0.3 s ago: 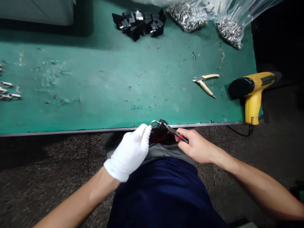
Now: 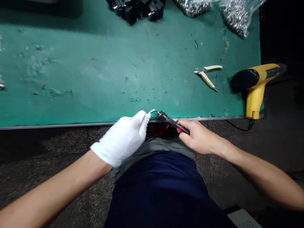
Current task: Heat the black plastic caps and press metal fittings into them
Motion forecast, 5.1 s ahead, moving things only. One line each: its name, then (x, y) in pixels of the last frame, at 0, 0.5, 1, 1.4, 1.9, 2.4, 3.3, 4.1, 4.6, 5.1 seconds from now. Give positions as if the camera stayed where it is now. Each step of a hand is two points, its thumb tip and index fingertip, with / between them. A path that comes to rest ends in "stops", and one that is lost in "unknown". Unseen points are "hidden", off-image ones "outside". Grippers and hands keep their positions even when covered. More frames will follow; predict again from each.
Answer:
silver hex key: (150, 113) (151, 112) (149, 107) (131, 83) (106, 91) (114, 96) (115, 97) (114, 96) (107, 94) (107, 99)
red and black handled pliers: (178, 126) (179, 127) (182, 123) (180, 113) (176, 108) (176, 108) (175, 105) (166, 108) (155, 104) hidden
black plastic cap: (162, 117) (161, 117) (164, 116) (161, 103) (157, 97) (156, 96) (148, 99) (148, 99) (143, 98) hidden
small metal fitting: hidden hidden (159, 120) (140, 112) stops
left hand: (148, 120)/(147, 122) (150, 117)/(141, 118) (147, 113)/(142, 115) (129, 92)/(129, 102) (112, 97)/(112, 97) (119, 102)/(116, 99) (119, 104)/(119, 99) (119, 104)/(117, 101) (115, 103)/(114, 106) (106, 104)/(109, 107)
right hand: (182, 134)/(182, 135) (184, 135)/(186, 136) (189, 131)/(191, 131) (184, 121)/(184, 123) (180, 116)/(177, 113) (179, 116)/(175, 113) (177, 115)/(175, 95) (169, 113)/(171, 101) (164, 111)/(167, 107) unknown

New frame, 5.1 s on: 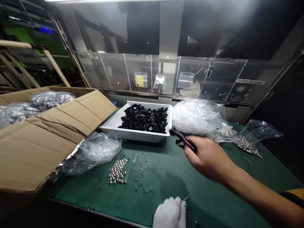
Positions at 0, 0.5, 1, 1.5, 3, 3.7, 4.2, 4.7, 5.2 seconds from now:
silver hex key: (184, 199) (183, 193) (183, 194) (185, 195) (183, 196) stops
red and black handled pliers: (186, 141) (205, 178) outside outside outside (207, 203) (213, 223) (210, 223) (204, 220)
small metal fitting: (197, 224) (197, 224) (201, 218) (203, 219) (227, 217) (198, 181) (200, 200) (199, 198) (195, 199)
yellow heat gun: (294, 196) (294, 196) (294, 196) (294, 196) (294, 196) outside outside outside outside
left hand: (178, 203)/(179, 207) (182, 198)/(179, 202) (185, 199)/(180, 197) (186, 200)/(181, 198) outside/(212, 208) (214, 208)/(214, 223) (209, 217)/outside (204, 215)/outside (198, 219)/outside
right hand: (186, 148)/(187, 152) (212, 187)/(208, 177) outside outside outside/(218, 226) outside outside outside outside

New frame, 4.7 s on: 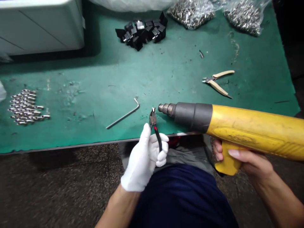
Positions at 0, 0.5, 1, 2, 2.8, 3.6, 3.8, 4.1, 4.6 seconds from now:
red and black handled pliers: (155, 129) (150, 128) (149, 129) (149, 129) (147, 130) (148, 130) stops
yellow heat gun: (230, 125) (222, 123) (217, 120) hidden (213, 118) (214, 117) (214, 117) (216, 118) (219, 120)
left hand: (148, 125)/(167, 139) (146, 128)/(160, 140) (145, 128)/(159, 141) (146, 129)/(158, 143) (144, 131)/(152, 140) (145, 131)/(154, 139) (145, 131)/(154, 138) (147, 131)/(153, 143) (146, 131)/(154, 146)
right hand: (231, 150)/(219, 146) (224, 147)/(211, 140) (224, 145)/(212, 138) unknown

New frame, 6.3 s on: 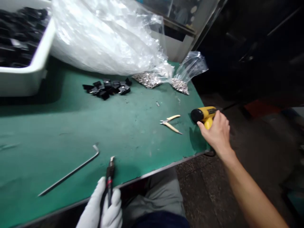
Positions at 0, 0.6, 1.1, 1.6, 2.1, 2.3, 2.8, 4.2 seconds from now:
yellow heat gun: (206, 115) (199, 116) stops
cream handled cutters: (170, 123) (153, 147) (117, 159) (116, 158) (116, 158) (116, 158) (115, 158) hidden
left hand: (108, 179)/(116, 200) (111, 185)/(116, 199) (113, 186)/(111, 198) stops
right hand: (197, 123)/(211, 110) (151, 152)/(155, 147) (115, 159)/(136, 169) (114, 158)/(133, 168) (114, 160)/(134, 167) (114, 161)/(133, 167) (112, 162)/(132, 167) unknown

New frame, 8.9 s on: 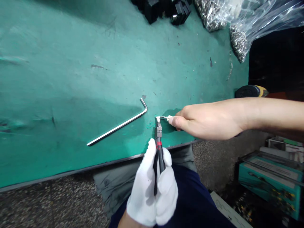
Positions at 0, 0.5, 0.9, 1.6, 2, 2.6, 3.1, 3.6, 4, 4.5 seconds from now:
small metal fitting: (158, 118) (158, 119) (158, 119) (159, 119) (159, 119) hidden hidden hidden (160, 125) (161, 125)
cream handled cutters: (171, 119) (171, 119) (172, 119) (179, 118) (170, 115) (163, 118) stops
left hand: (157, 148)/(170, 160) (156, 147)/(168, 160) (153, 147)/(167, 158) (155, 146)/(170, 158) (155, 144)/(171, 156) (159, 141)/(180, 157) (158, 141)/(178, 155) stops
right hand: (171, 123)/(187, 136) (169, 122)/(190, 133) (170, 122)/(187, 135) (170, 114)/(177, 132) (172, 122)/(167, 121) (168, 121)/(170, 119) (175, 119)/(168, 119) (171, 119)/(171, 117) (176, 119)/(170, 119) (171, 119)/(171, 118)

